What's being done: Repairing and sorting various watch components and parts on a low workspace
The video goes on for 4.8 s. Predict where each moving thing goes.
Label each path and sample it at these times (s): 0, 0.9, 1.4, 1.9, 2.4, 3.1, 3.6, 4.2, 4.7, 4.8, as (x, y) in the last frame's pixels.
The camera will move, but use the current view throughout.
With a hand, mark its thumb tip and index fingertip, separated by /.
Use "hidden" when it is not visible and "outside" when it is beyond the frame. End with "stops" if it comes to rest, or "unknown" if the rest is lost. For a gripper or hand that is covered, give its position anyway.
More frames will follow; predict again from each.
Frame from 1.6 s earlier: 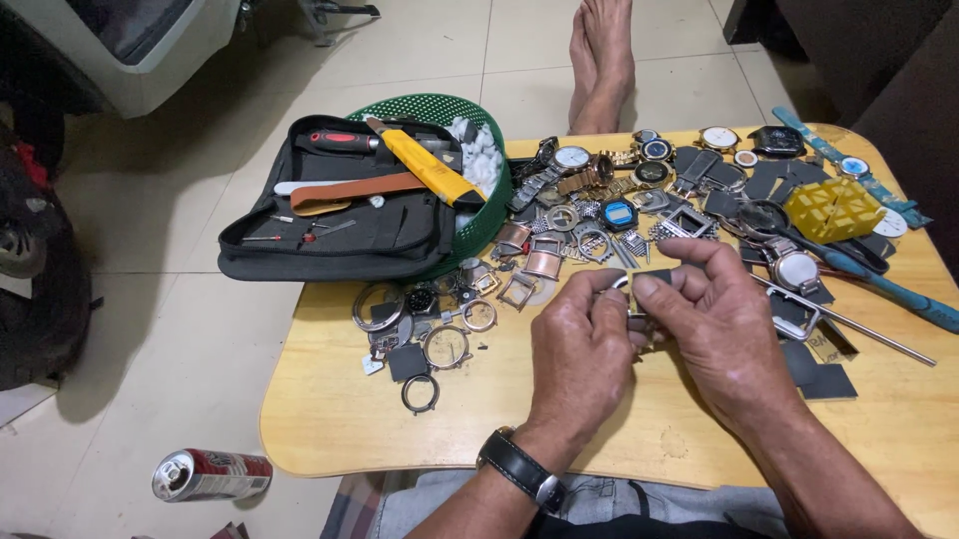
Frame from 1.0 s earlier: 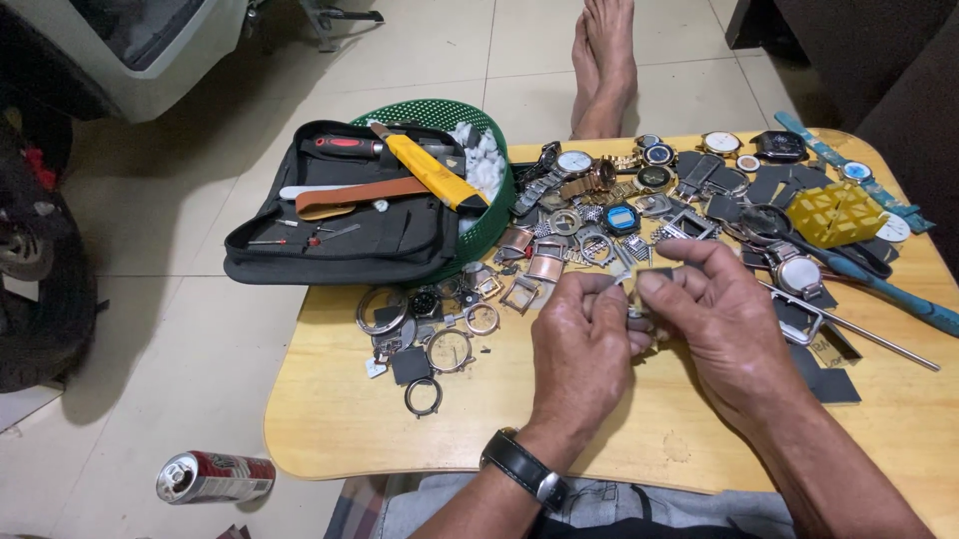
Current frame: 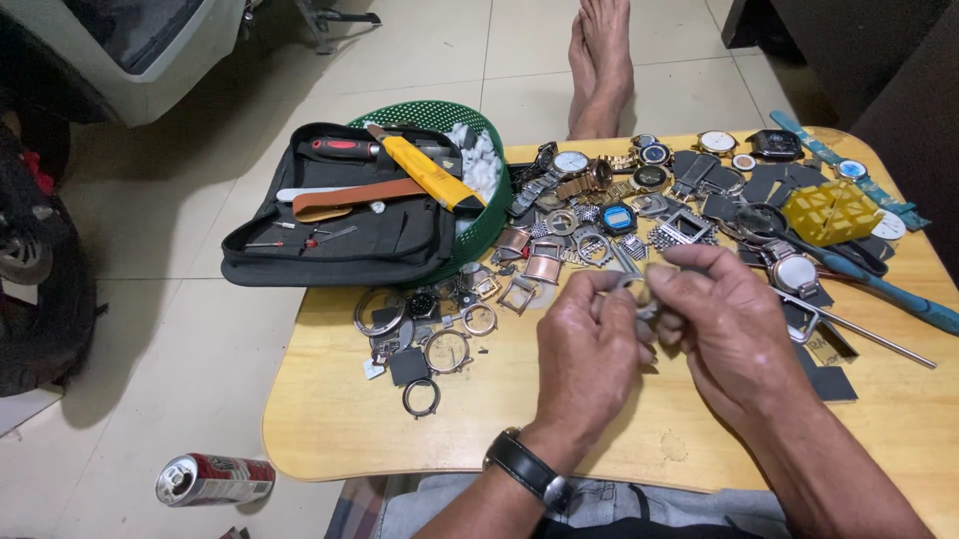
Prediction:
round silver watch case: (638, 299) (651, 302) (648, 302) (638, 302) (639, 292) (643, 307) (652, 316) (642, 302) stops
small dark sandpaper piece: (661, 274) (655, 289) (658, 287) (650, 290) (651, 276) (655, 281) (644, 289) (647, 286) (650, 274) (652, 275)
left hand: (629, 300)/(634, 286) (638, 295)/(639, 302) (638, 297)/(638, 301) (620, 289)/(625, 288) (626, 291)/(635, 293) (635, 303)/(630, 307) (640, 312)/(635, 317) (630, 300)/(632, 295) stops

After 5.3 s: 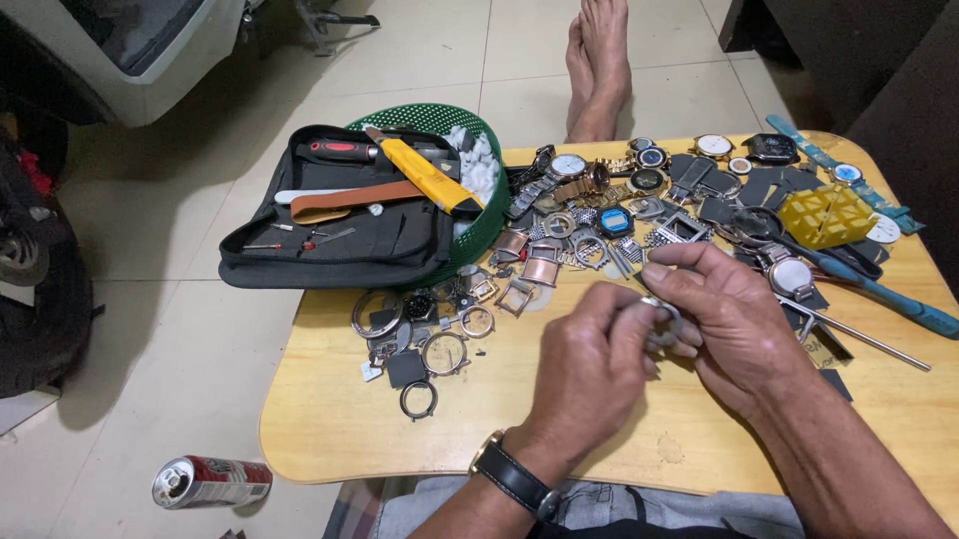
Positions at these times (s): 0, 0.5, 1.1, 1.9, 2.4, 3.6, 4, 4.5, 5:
round silver watch case: (661, 320) (628, 303) (635, 304) (632, 303) (638, 306) (632, 306) (645, 307) (624, 294) (626, 295)
left hand: (649, 313)/(653, 318) (613, 296)/(615, 290) (626, 297)/(628, 299) (621, 296)/(624, 299) (628, 300)/(628, 309) (624, 299)/(624, 309) (638, 306)/(637, 315) (613, 294)/(612, 279) (619, 301)/(620, 283)
right hand: (660, 274)/(651, 257) (649, 289)/(648, 260) (651, 281)/(650, 254) (642, 284)/(642, 255) (645, 278)/(659, 244) (636, 285)/(643, 261) (649, 270)/(662, 250) (649, 279)/(656, 246) (644, 284)/(656, 246)

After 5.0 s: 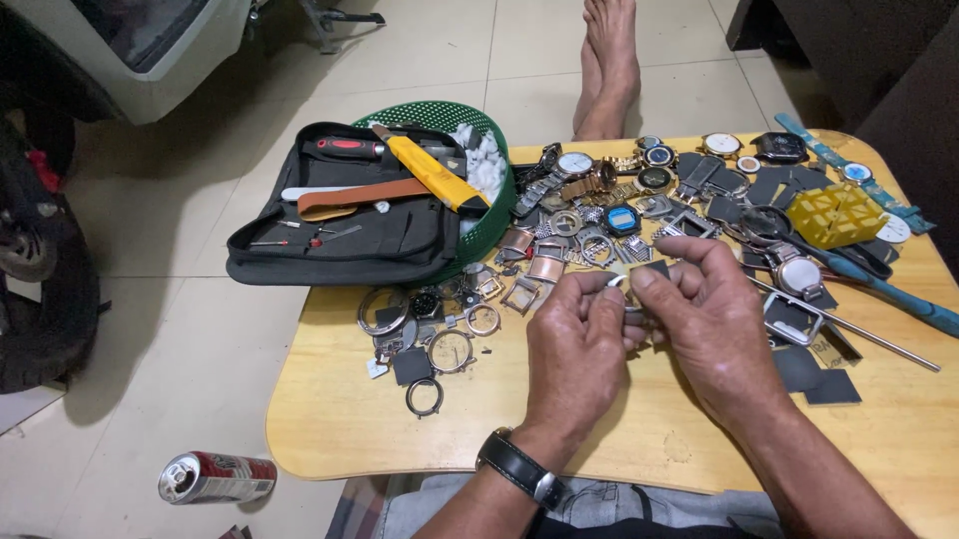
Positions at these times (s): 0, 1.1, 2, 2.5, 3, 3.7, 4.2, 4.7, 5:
round silver watch case: (626, 295) (638, 303) (622, 300) (635, 299) (619, 292) (633, 297) (638, 305) (649, 315) (641, 305)
left hand: (619, 301)/(620, 283) (627, 306)/(638, 297) (605, 296)/(609, 280) (622, 302)/(627, 280) (612, 294)/(609, 281) (625, 299)/(623, 291) (626, 305)/(628, 295) (631, 306)/(620, 282) (621, 302)/(611, 278)

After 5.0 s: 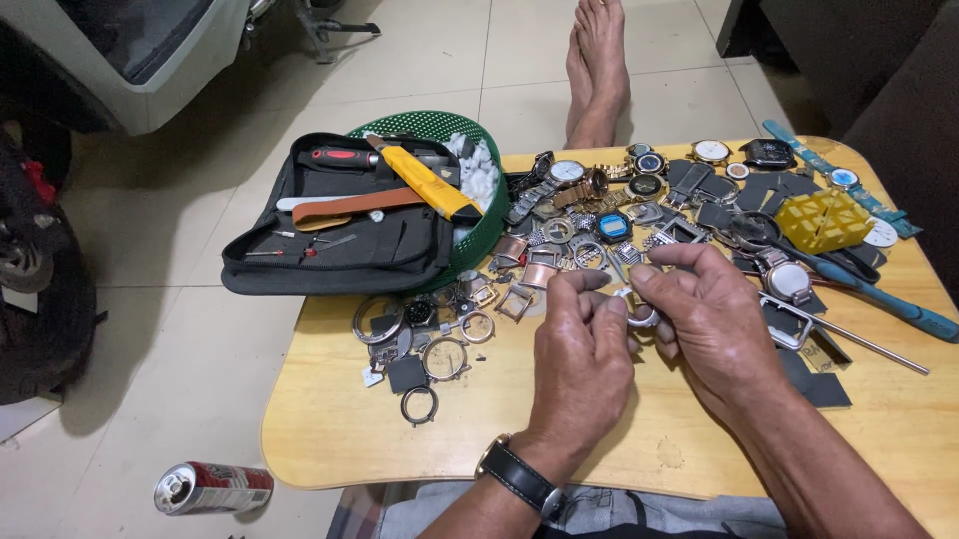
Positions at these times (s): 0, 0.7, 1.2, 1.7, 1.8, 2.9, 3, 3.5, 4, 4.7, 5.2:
round silver watch case: (638, 307) (621, 309) (632, 307) (632, 308) (617, 305) (639, 311) (625, 305) (636, 308) (618, 305) (619, 303) (626, 303)
left hand: (618, 304)/(608, 280) (599, 295)/(591, 269) (613, 301)/(607, 274) (618, 303)/(621, 293) (612, 297)/(610, 287) (630, 306)/(623, 304) (611, 294)/(609, 294) (623, 303)/(617, 301) (606, 299)/(613, 286) (605, 297)/(615, 281) (612, 305)/(624, 279)
right hand: (645, 275)/(651, 256) (636, 293)/(640, 256) (645, 277)/(651, 256) (641, 284)/(645, 253) (637, 294)/(644, 256) (643, 280)/(657, 253) (637, 294)/(647, 261) (641, 277)/(648, 257) (632, 298)/(648, 258) (634, 298)/(648, 259) (638, 289)/(654, 255)

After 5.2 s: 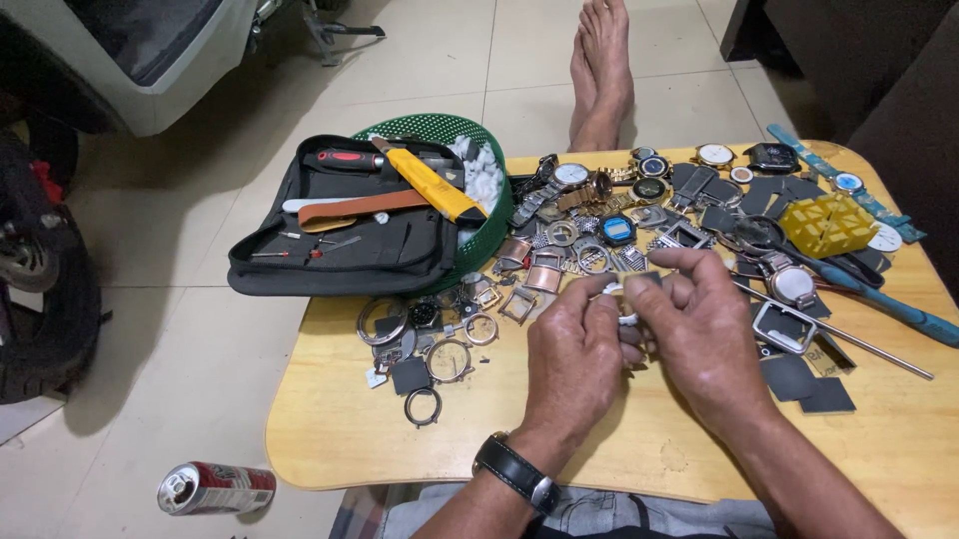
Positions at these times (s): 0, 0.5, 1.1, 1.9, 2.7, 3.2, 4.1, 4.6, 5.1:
left hand: (609, 306)/(620, 281) (616, 304)/(619, 294) (607, 300)/(607, 290) (603, 300)/(607, 290) (613, 304)/(599, 284) (609, 299)/(600, 281) (609, 302)/(605, 289) (599, 295)/(592, 273) (623, 307)/(607, 289)

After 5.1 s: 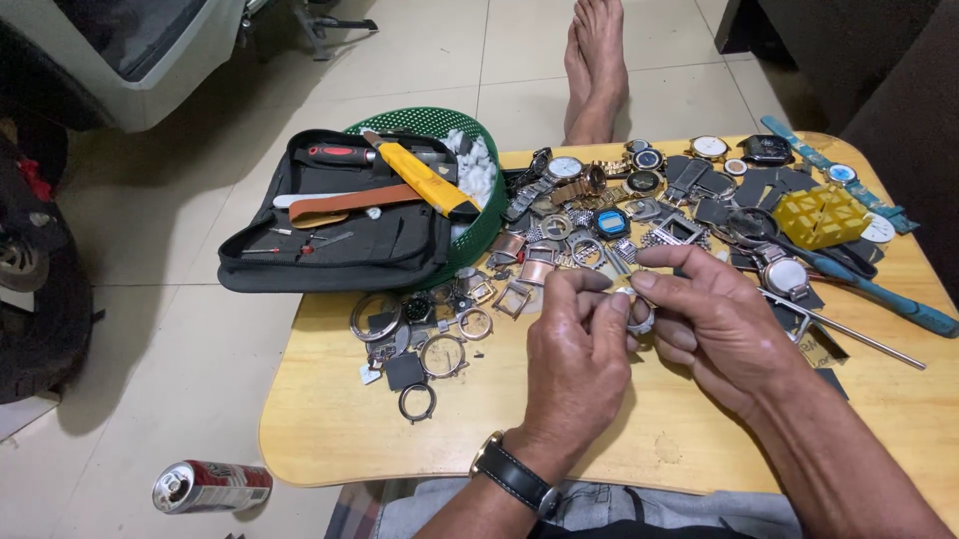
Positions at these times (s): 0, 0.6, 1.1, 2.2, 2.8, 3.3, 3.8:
round silver watch case: (635, 311) (645, 316) (642, 312) (619, 297) (622, 298) (646, 316) (649, 322)
left hand: (625, 302)/(609, 283) (636, 307)/(623, 297) (633, 303)/(620, 295) (608, 291)/(606, 281) (611, 295)/(610, 284) (633, 310)/(617, 296) (638, 315)/(622, 306)

